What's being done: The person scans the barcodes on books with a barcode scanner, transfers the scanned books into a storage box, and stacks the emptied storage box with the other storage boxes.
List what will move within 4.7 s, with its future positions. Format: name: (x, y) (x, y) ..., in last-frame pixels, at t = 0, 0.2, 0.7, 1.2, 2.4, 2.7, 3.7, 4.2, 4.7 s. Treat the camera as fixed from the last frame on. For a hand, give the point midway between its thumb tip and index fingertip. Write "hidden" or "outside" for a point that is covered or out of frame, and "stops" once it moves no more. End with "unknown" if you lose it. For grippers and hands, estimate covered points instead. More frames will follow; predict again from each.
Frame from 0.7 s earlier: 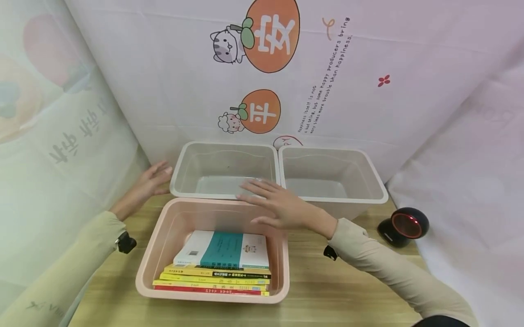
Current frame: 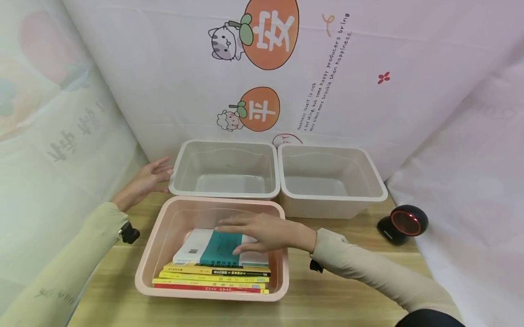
teal and white illustrated book: (219, 249) (219, 249) (218, 248) (218, 244) (224, 221) (223, 217) (268, 176) (346, 171) (417, 191)
right hand: (230, 243) (229, 250) (237, 260) (246, 255) (250, 211) (249, 204) (304, 158) (388, 147) (460, 161)

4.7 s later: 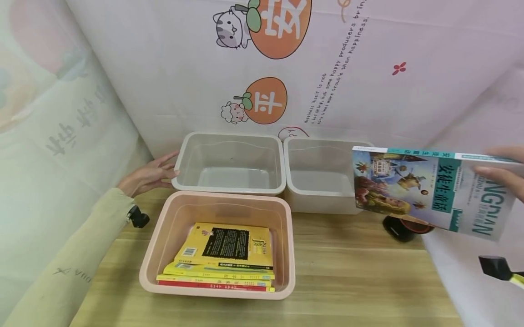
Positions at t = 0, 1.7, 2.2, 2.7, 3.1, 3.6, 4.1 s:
teal and white illustrated book: (434, 191) hidden hidden (446, 215) (415, 183) (358, 161) (303, 146)

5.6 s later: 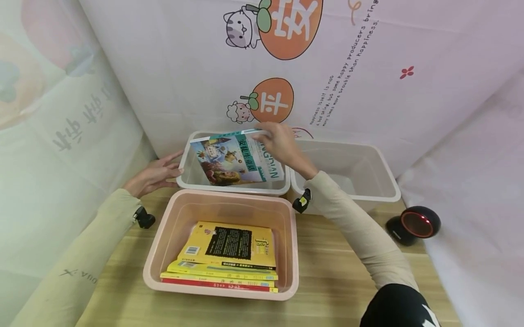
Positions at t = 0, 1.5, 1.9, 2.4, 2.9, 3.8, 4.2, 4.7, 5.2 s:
teal and white illustrated book: (237, 160) (237, 177) stops
yellow and black cartoon book: (229, 244) (229, 244) (229, 244) (229, 244) (228, 244) (226, 228) (219, 223) (226, 223) (231, 219)
right hand: (257, 132) (246, 162) (247, 183) (257, 238) (266, 265) (262, 231) (260, 215) (265, 211) (260, 196)

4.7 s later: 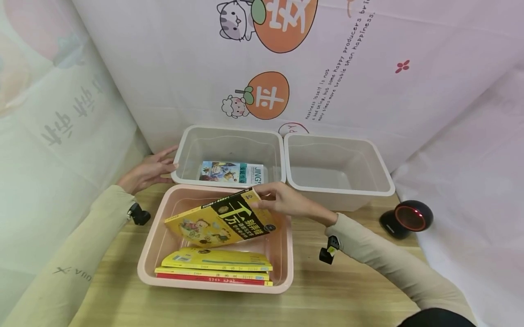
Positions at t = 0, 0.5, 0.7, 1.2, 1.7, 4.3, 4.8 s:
yellow and black cartoon book: (221, 219) (226, 214) (231, 201) (274, 178) (328, 159) hidden hidden
right hand: (260, 206) (255, 191) (264, 179) (310, 147) (374, 123) unknown

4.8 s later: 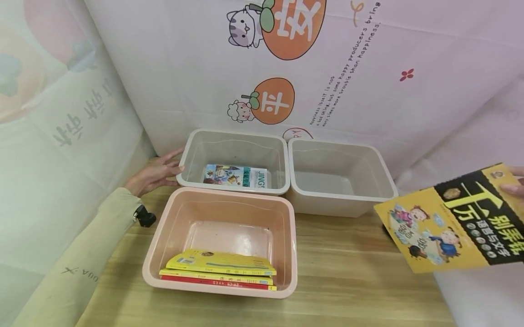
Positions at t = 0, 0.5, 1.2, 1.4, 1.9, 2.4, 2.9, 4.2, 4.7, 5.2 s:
yellow and black cartoon book: hidden (419, 183) (344, 160) (324, 154) (278, 148) (251, 156) (237, 162) (238, 175) stops

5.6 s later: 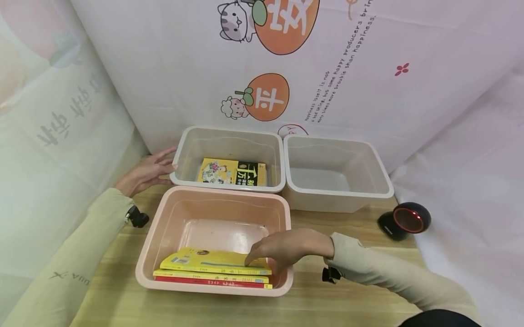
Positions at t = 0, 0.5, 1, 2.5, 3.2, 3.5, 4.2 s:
yellow book with blue title label: (215, 262) (214, 259) (211, 257) (227, 227) (282, 190) (310, 177) (390, 193)
right hand: (264, 275) (263, 271) (258, 263) (257, 208) (310, 169) (345, 155) (424, 172)

